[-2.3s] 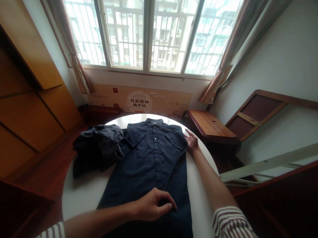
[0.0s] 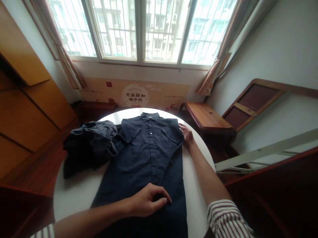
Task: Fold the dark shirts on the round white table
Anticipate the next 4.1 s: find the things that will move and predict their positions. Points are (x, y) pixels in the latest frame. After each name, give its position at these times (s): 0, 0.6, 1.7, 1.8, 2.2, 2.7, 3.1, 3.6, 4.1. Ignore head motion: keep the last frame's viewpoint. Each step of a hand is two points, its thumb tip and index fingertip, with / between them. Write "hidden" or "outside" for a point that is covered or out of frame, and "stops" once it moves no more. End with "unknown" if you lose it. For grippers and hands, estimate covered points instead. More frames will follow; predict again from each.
navy button-up shirt: (148, 164) (148, 164) (138, 175) (136, 175) (126, 179) (126, 175) (127, 179) (127, 183) (127, 183)
left hand: (167, 201)/(171, 203) (168, 201)/(171, 203) (103, 225)/(113, 199) (95, 227)/(106, 201) (84, 226)/(92, 216) (85, 216)/(86, 200) (105, 184)/(106, 169) outside/(108, 233) (113, 180)/(119, 175)
right hand: (182, 127)/(180, 124) (182, 127)/(180, 124) (126, 110)/(127, 110) unknown

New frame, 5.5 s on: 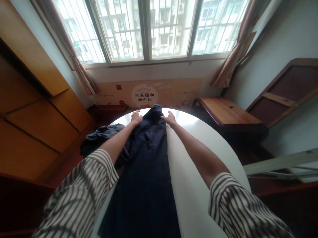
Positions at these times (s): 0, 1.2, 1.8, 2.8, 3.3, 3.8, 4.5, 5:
navy button-up shirt: (148, 162) (157, 181) (155, 177) stops
left hand: (143, 116)/(142, 112) outside/(135, 219) (167, 147)/(171, 142) (158, 136)/(157, 128) (159, 131)/(158, 126) (158, 131)/(159, 127) (158, 131)/(158, 126) (161, 134)/(162, 130)
right hand: (163, 117)/(166, 112) (196, 234)/(188, 225) (163, 178)/(160, 165) (150, 237)/(137, 204) (152, 159)/(150, 155) (161, 193)/(151, 176) (147, 181)/(144, 166) outside

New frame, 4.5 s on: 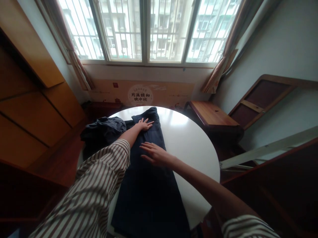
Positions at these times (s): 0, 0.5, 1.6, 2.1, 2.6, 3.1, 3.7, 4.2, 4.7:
navy button-up shirt: (148, 167) (148, 167) (153, 174) (164, 174) (154, 151) (154, 154) (155, 148) stops
left hand: (153, 125)/(153, 122) (154, 127)/(156, 124) outside (132, 171)/(136, 165) (141, 123)/(141, 124) (154, 132)/(157, 127) (156, 172)/(160, 158) (154, 183)/(157, 162) (134, 174)/(144, 168)
right hand: (142, 160)/(139, 150) (165, 234)/(151, 227) unknown

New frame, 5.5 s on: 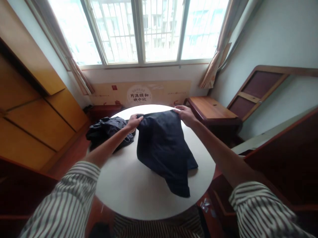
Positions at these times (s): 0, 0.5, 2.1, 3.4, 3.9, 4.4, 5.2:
navy button-up shirt: (164, 145) (164, 149) (167, 146) (167, 150) (164, 93) (160, 149) (160, 152)
left hand: (144, 115)/(144, 115) (155, 163)/(158, 153) (175, 167)/(177, 157) (150, 126)/(147, 128) (143, 90)/(145, 87) (147, 171)/(146, 168) (156, 136)/(156, 130)
right hand: (174, 110)/(174, 108) (169, 143)/(175, 137) unknown

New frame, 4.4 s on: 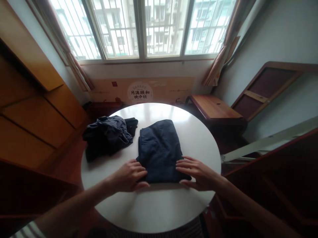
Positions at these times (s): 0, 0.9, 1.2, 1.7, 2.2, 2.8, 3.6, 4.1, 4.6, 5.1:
navy button-up shirt: (160, 152) (160, 155) (160, 155) (159, 151) (160, 153) (162, 144) (161, 148) (160, 148) (159, 127) (158, 147)
left hand: (146, 177)/(145, 173) (156, 137)/(156, 130) (156, 133)/(157, 127) (147, 144)/(137, 134) (151, 149)/(145, 133) (150, 135)/(142, 129) (152, 138)/(154, 131) (149, 141)/(148, 133) (143, 125)/(149, 119) (151, 159)/(154, 152)
right hand: (181, 181)/(174, 172) (160, 130)/(159, 123) (163, 147)/(161, 138) (173, 143)/(177, 144) (175, 148)/(173, 147) (170, 136)/(171, 135) (167, 138)/(167, 129) (167, 140)/(167, 131) (176, 125)/(169, 116) (168, 155)/(163, 149)

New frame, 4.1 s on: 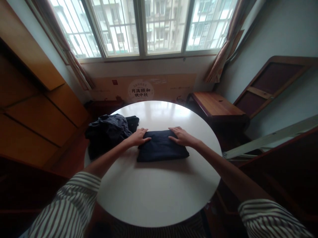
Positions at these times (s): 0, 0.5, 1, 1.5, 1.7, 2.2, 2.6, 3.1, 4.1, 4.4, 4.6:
navy button-up shirt: (161, 146) (160, 124) (159, 145) (161, 146) (161, 146) (160, 147) (163, 157) (170, 156) (171, 155) (171, 154) (173, 152)
left hand: (151, 139)/(149, 131) (144, 123)/(150, 117) (153, 157)/(155, 150) (152, 144)/(151, 137) (154, 140)/(154, 134) (151, 142)/(147, 138) (154, 154)/(152, 154) (159, 160)/(149, 171) (155, 183)/(167, 170) (157, 179)/(165, 167) (163, 172)/(170, 164)
right hand: (168, 138)/(168, 129) (178, 123)/(170, 114) (170, 153)/(165, 146) (168, 139)/(170, 131) (165, 138)/(165, 129) (171, 145)/(176, 134) (179, 145)/(181, 143) (179, 140)/(184, 136) (168, 129)/(170, 126) (176, 141)/(179, 137) (180, 137)/(180, 131)

